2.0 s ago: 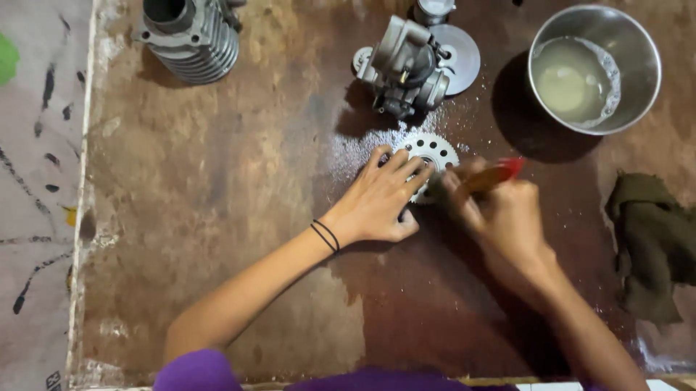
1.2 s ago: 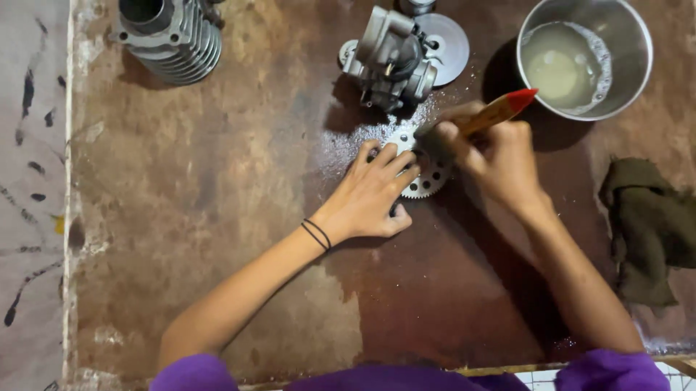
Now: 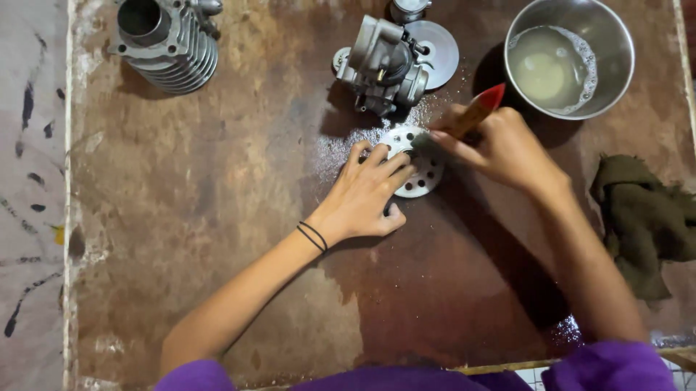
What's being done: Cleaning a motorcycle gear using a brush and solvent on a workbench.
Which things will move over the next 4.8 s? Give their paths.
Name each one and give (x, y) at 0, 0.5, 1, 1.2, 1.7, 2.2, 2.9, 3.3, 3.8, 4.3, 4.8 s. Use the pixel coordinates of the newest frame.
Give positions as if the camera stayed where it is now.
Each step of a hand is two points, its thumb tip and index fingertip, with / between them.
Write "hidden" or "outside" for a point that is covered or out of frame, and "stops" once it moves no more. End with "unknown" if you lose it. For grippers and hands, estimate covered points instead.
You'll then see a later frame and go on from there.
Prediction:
wooden paintbrush with red tip: (460, 123) (460, 139) (450, 120) (441, 130) (442, 119) (435, 115) (412, 141) (420, 113) (412, 118) (403, 126) (402, 130)
left hand: (397, 211)/(405, 172) (396, 209)/(409, 169) (394, 208)/(406, 169) (393, 209)/(399, 172) (389, 211)/(406, 170) (392, 212)/(404, 170) (397, 217)/(402, 176) (409, 204)/(399, 188) (421, 244)/(406, 193) (423, 249)/(408, 196) (425, 248)/(410, 195)
right hand: (436, 136)/(440, 125) (451, 156)/(460, 149) (433, 150)/(440, 140) (425, 144)/(425, 132) (427, 139)/(424, 130) (429, 136)/(425, 124) (411, 141)/(411, 128) (409, 129)/(412, 118) (391, 148)/(391, 137) (388, 162)/(386, 149) (387, 159)/(385, 149)

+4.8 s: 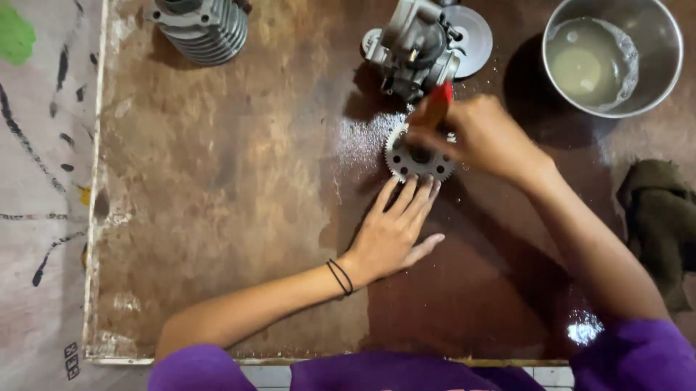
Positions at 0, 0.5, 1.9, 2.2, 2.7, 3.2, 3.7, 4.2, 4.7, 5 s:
wooden paintbrush with red tip: (431, 115) (421, 134) (440, 150) (479, 162) (469, 172) (456, 185) (468, 169) (489, 137) (485, 132) (493, 126)
silver toothed gear with holes: (421, 150) (419, 148) (422, 143) (425, 152) (425, 151) (425, 152) (424, 149) (423, 142) (421, 136) (423, 136)
left hand: (441, 238)/(430, 184) (442, 241)/(434, 184) (402, 186)/(400, 123) (411, 205)/(425, 149) (416, 207)/(429, 150) (415, 206)/(432, 146) (419, 205)/(430, 145) (422, 205)/(427, 138) stops
right hand: (412, 145)/(411, 134) (408, 153)/(406, 138) (422, 174)/(421, 161) (452, 175)/(452, 161) (449, 181)/(450, 168) (449, 181)/(445, 167) (457, 166)/(459, 153) (462, 153)/(466, 141) (459, 154)/(460, 142) (461, 148)/(457, 135)

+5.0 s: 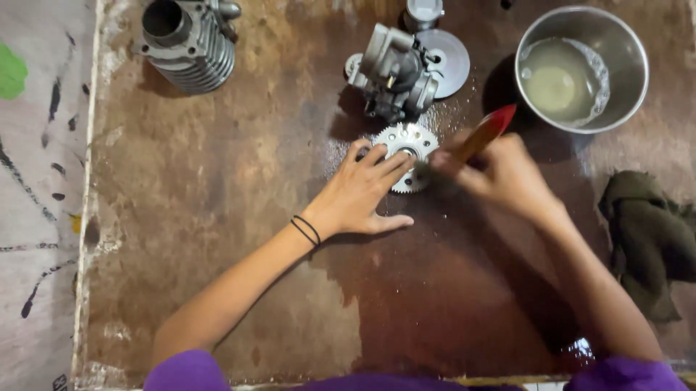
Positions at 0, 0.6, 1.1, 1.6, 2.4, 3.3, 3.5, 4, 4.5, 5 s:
wooden paintbrush with red tip: (469, 146) (457, 162) (459, 150) (470, 133) (473, 140) (472, 146) (450, 176) (450, 185) (472, 151) (471, 145)
left hand: (410, 225)/(409, 161) (410, 224)/(411, 165) (410, 223)/(411, 164) (409, 225)/(409, 166) (407, 219)/(411, 164) (406, 202)/(410, 166) (404, 200)/(411, 163) (402, 201)/(411, 165) (403, 202)/(406, 169) (401, 206)/(408, 176)
right hand: (441, 167)/(437, 156) (440, 170)/(437, 157) (442, 157)/(442, 145) (448, 153)/(446, 143) (451, 163)/(445, 151) (442, 174)/(435, 166) (439, 183)/(435, 169) (438, 199)/(429, 187) (439, 174)/(434, 164) (443, 169)/(436, 160)

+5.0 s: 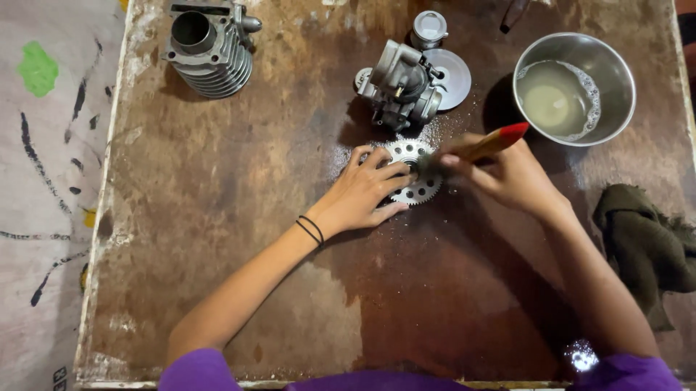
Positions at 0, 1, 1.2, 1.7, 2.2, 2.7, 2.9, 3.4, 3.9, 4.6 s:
wooden paintbrush with red tip: (474, 150) (473, 131) (425, 133) (449, 167) (408, 163) (406, 160) (400, 140) (416, 165) (416, 161) (420, 168)
left hand: (405, 208)/(412, 179) (407, 209)/(412, 179) (405, 209)/(413, 178) (410, 214)/(413, 179) (468, 250)/(441, 200) (466, 251)/(440, 197) (467, 256)/(441, 194) (465, 255)/(438, 197) (462, 258)/(442, 199) (459, 278)/(444, 215)
right hand: (447, 172)/(440, 163) (442, 153)/(438, 143) (415, 143)/(412, 132) (443, 190)/(456, 181) (395, 171)/(390, 159) (391, 186)/(381, 177) (393, 156)/(388, 147) (400, 177)/(391, 166) (400, 176)/(392, 165) (402, 174)/(398, 163)

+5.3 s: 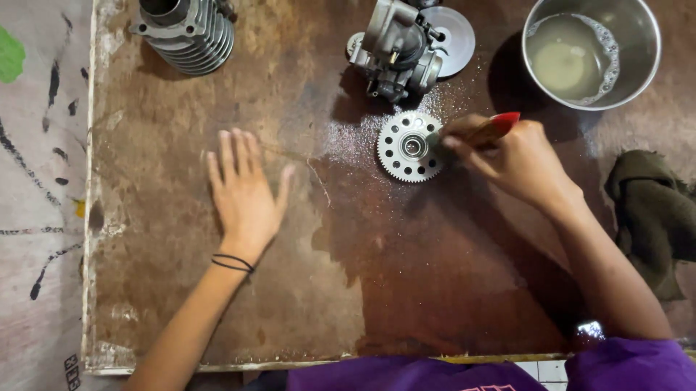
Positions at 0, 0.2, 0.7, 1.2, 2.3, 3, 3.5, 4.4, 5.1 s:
wooden paintbrush with red tip: (475, 135) (471, 154) (486, 137) (469, 146) (482, 143) (503, 101) (497, 124) (500, 106) (484, 142)
left hand: (296, 169)/(253, 133) (325, 163)/(295, 116) (405, 191)/(397, 102) (405, 186)/(397, 102) (412, 202)/(416, 146) (412, 203)/(412, 148) (409, 206)/(414, 150) (406, 190)/(407, 143) (407, 207)/(413, 152)
right hand: (451, 151)/(449, 136) (447, 159)/(439, 145) (457, 145)/(455, 132) (447, 154)/(444, 143) (459, 149)/(455, 139) (473, 113)/(474, 104) (465, 132)/(466, 121) (463, 115)/(466, 101) (452, 136)/(459, 127)

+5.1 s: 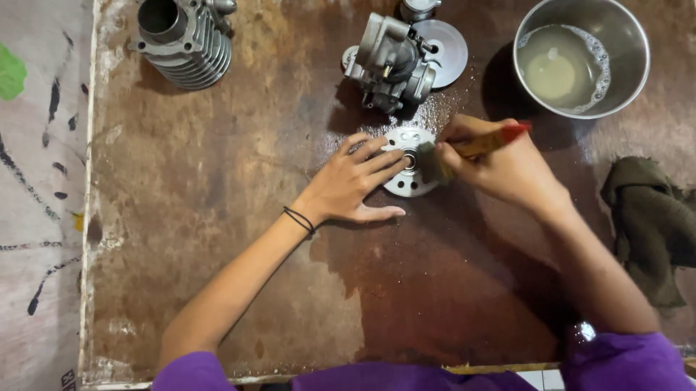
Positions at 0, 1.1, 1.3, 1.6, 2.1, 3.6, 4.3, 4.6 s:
wooden paintbrush with red tip: (473, 148) (477, 134) (463, 157) (447, 177) (447, 167) (444, 169) (490, 150) (484, 143)
left hand: (401, 214)/(405, 160) (423, 207)/(397, 155) (423, 205)/(396, 153) (404, 193)/(377, 145) (402, 196)/(370, 118) (398, 191)/(374, 123) (402, 207)/(405, 163) (403, 207)/(406, 159)
right hand: (442, 143)/(449, 134) (432, 141)/(440, 131) (425, 164)/(430, 153) (415, 171)/(421, 158) (416, 159)/(418, 150) (417, 164)/(413, 153) (445, 158)/(449, 145) (439, 159)/(448, 147)

